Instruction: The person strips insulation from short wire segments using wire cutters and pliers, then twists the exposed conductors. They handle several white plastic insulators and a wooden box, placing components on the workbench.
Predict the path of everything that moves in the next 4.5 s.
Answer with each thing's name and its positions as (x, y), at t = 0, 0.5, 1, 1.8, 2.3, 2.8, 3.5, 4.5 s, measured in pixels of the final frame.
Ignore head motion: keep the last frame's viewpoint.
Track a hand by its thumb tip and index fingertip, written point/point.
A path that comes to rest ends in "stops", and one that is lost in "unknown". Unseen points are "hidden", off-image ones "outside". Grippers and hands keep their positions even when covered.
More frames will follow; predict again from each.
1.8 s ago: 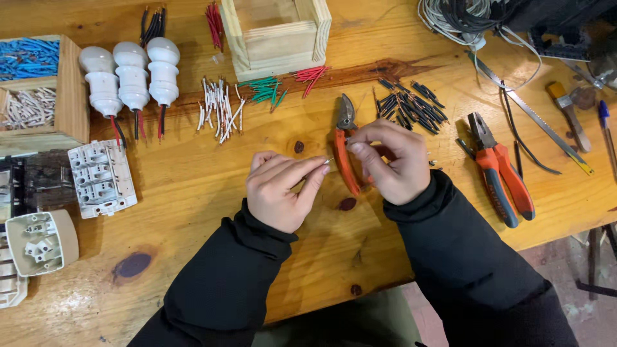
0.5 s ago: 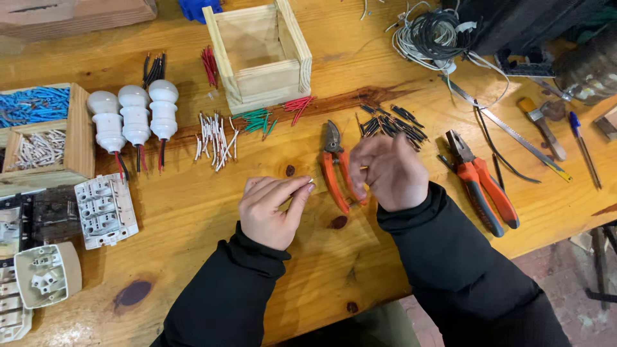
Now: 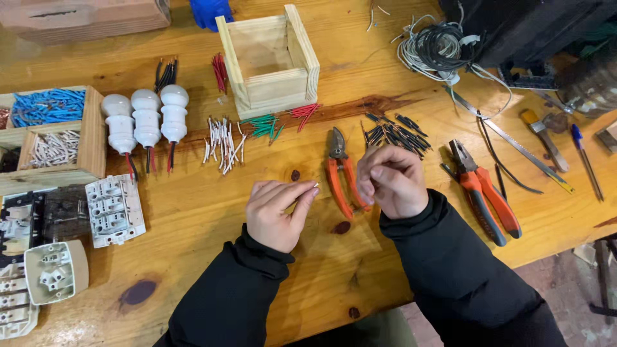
short white wire segment: (314, 187) (314, 187) (315, 187) (311, 180) (301, 173) (304, 171) (307, 172) (431, 236)
left hand: (315, 187)/(317, 182) (316, 187)/(317, 184) (317, 188)/(318, 185) (310, 183)/(316, 177) (294, 176)/(303, 168) (301, 176)/(306, 167) (304, 178)/(308, 170) (425, 233)/(431, 229)
right hand: (372, 171)/(370, 174) (371, 181)/(371, 178) (377, 178)/(373, 179) (339, 167)/(345, 158) (330, 189)/(346, 147) (340, 182)/(349, 148) (365, 159)/(374, 146) (468, 201)/(498, 190)

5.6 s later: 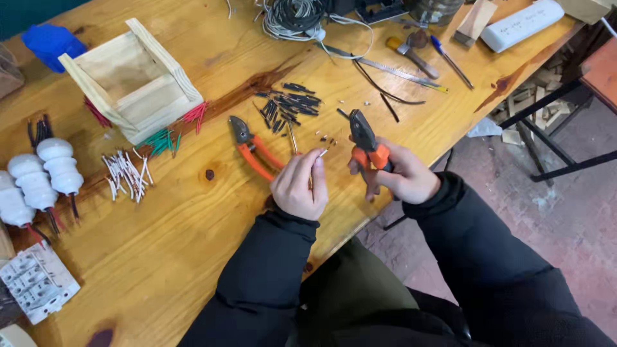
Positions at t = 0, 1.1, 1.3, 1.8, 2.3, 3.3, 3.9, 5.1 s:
orange and grey combination pliers: (370, 156) (360, 161) (365, 165) (362, 166) (357, 166) (360, 165) (363, 126) (354, 131)
short white wire segment: (322, 153) (327, 168) (326, 171) (331, 169) (329, 167) (328, 166) (332, 162) (242, 149)
left hand: (318, 158)/(324, 151) (330, 172)/(329, 169) (336, 176)/(332, 174) (340, 177)/(335, 169) (332, 174)/(330, 169) (331, 172)/(334, 177) (328, 164)/(333, 162) (239, 155)/(239, 145)
right hand: (361, 177)/(356, 163) (356, 157)/(343, 145) (354, 160)/(351, 137) (342, 169)/(347, 146) (346, 171)/(349, 148) (349, 168)/(349, 153) (354, 137)/(356, 145) (347, 152)/(361, 122)

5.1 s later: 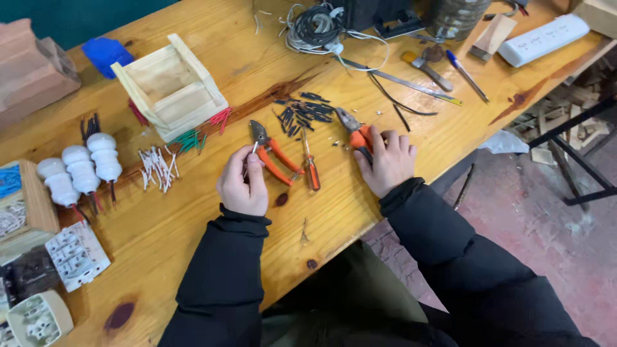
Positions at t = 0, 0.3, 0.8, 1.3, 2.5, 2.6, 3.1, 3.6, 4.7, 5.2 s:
orange-handled cutting shears: (269, 150) (269, 150) (269, 150) (259, 148) (263, 121) (260, 135) (260, 170) (262, 172) (265, 172) (270, 170)
short white wire segment: (255, 148) (233, 160) (239, 162) (219, 158) (213, 158) (213, 159) (224, 164) (226, 162) (231, 162) (235, 166)
left hand: (251, 154)/(252, 145) (229, 166)/(235, 161) (238, 168)/(238, 165) (215, 164)/(223, 155) (209, 163)/(218, 156) (210, 163)/(217, 156) (222, 166)/(224, 160) (225, 168)/(226, 164) (224, 167)/(236, 171) (229, 171)/(246, 182)
right hand: (356, 157)/(370, 129) (357, 148)/(373, 122) (294, 167)/(299, 153) (254, 166)/(276, 146) (266, 132)/(254, 129) (266, 157)/(250, 137) (265, 171)/(240, 154) (261, 176)/(241, 157) stops

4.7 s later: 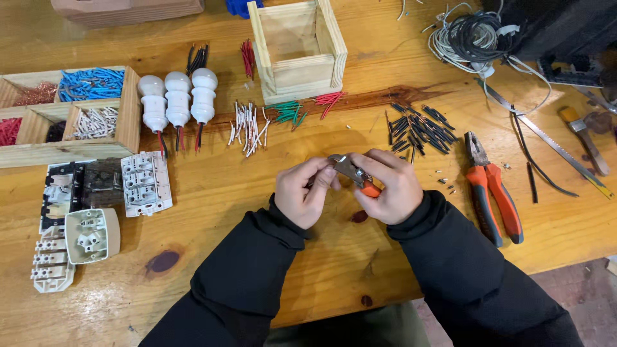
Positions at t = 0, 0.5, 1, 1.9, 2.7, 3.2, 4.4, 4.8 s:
orange-handled cutting shears: (365, 183) (373, 185) (370, 181) (370, 181) (371, 186) (377, 187) (408, 149) (430, 141)
left hand: (331, 164)/(340, 172) (334, 170)/(346, 190) (332, 168)/(337, 163) (333, 168)/(334, 162) (346, 186)/(338, 172) (339, 176)/(347, 188) (339, 167)/(347, 177) (354, 175)/(362, 188)
right hand: (360, 182)/(348, 158) (360, 183)/(348, 162) (364, 175)/(351, 154) (362, 172)/(348, 155) (359, 180)/(345, 163) (363, 179)/(346, 165) (387, 155)/(388, 132) (421, 129)/(411, 121)

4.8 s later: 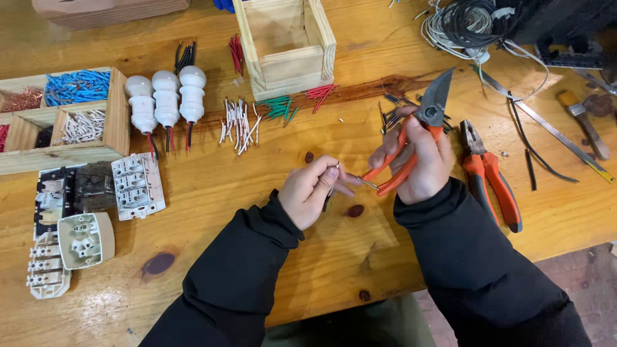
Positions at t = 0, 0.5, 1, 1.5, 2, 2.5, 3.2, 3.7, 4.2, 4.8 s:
orange-handled cutting shears: (419, 132) (415, 133) (414, 135) (372, 135) (361, 142) stops
short white wire segment: (336, 165) (336, 165) (332, 162) (326, 154) (332, 159) (329, 156) (336, 164) stops
left hand: (344, 170)/(353, 182) (337, 165)/(348, 175) (335, 165)/(344, 175) (321, 152)/(331, 156) (329, 157)/(332, 161) (325, 156)/(337, 160) (333, 163)/(341, 170) (335, 164)/(335, 163) stops
right hand: (411, 120)/(401, 112) (406, 121)/(396, 113) (403, 128)/(390, 118) (362, 150)/(379, 111) (355, 160)/(360, 120) (353, 150)/(356, 133) (342, 159)/(337, 148) (342, 160)/(340, 147) (341, 160)/(340, 143) (343, 160)/(342, 140)

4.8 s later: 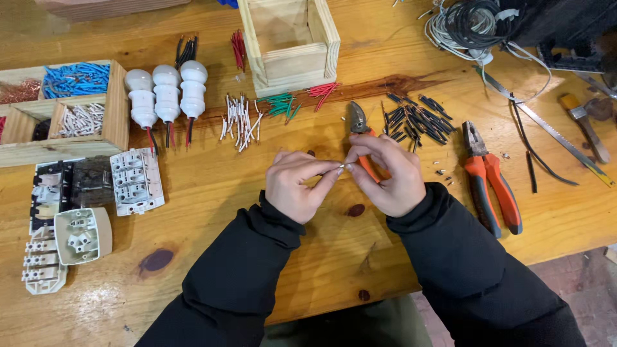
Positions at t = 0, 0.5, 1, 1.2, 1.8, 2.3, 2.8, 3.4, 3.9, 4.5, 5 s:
orange and grey combination pliers: (485, 168) (485, 168) (485, 168) (485, 168) (485, 168) (484, 171) (467, 188) (464, 228) (471, 218) (466, 216) (460, 217)
short white wire segment: (341, 167) (338, 163) (337, 160) (338, 160) (366, 185) (390, 216) (393, 221) (386, 211) (391, 224) (388, 221) (385, 220)
left hand: (338, 168)/(340, 165) (339, 167)/(341, 161) (339, 163)/(342, 159) (334, 162)/(342, 160) (362, 183)/(367, 176) (385, 217)/(396, 211) (392, 220)/(394, 213) (383, 216)/(388, 210) (385, 226)/(395, 220) (381, 222)/(393, 221) (382, 223)/(387, 221)
right hand: (348, 161)/(348, 140) (350, 158)/(355, 138) (371, 142)/(361, 138) (379, 140)/(366, 130) (390, 178)/(386, 174) (465, 195)/(504, 166) (468, 216)/(476, 188) (458, 235)/(445, 196) (504, 205)/(463, 182) (498, 201)/(465, 181) (497, 200)/(462, 188)

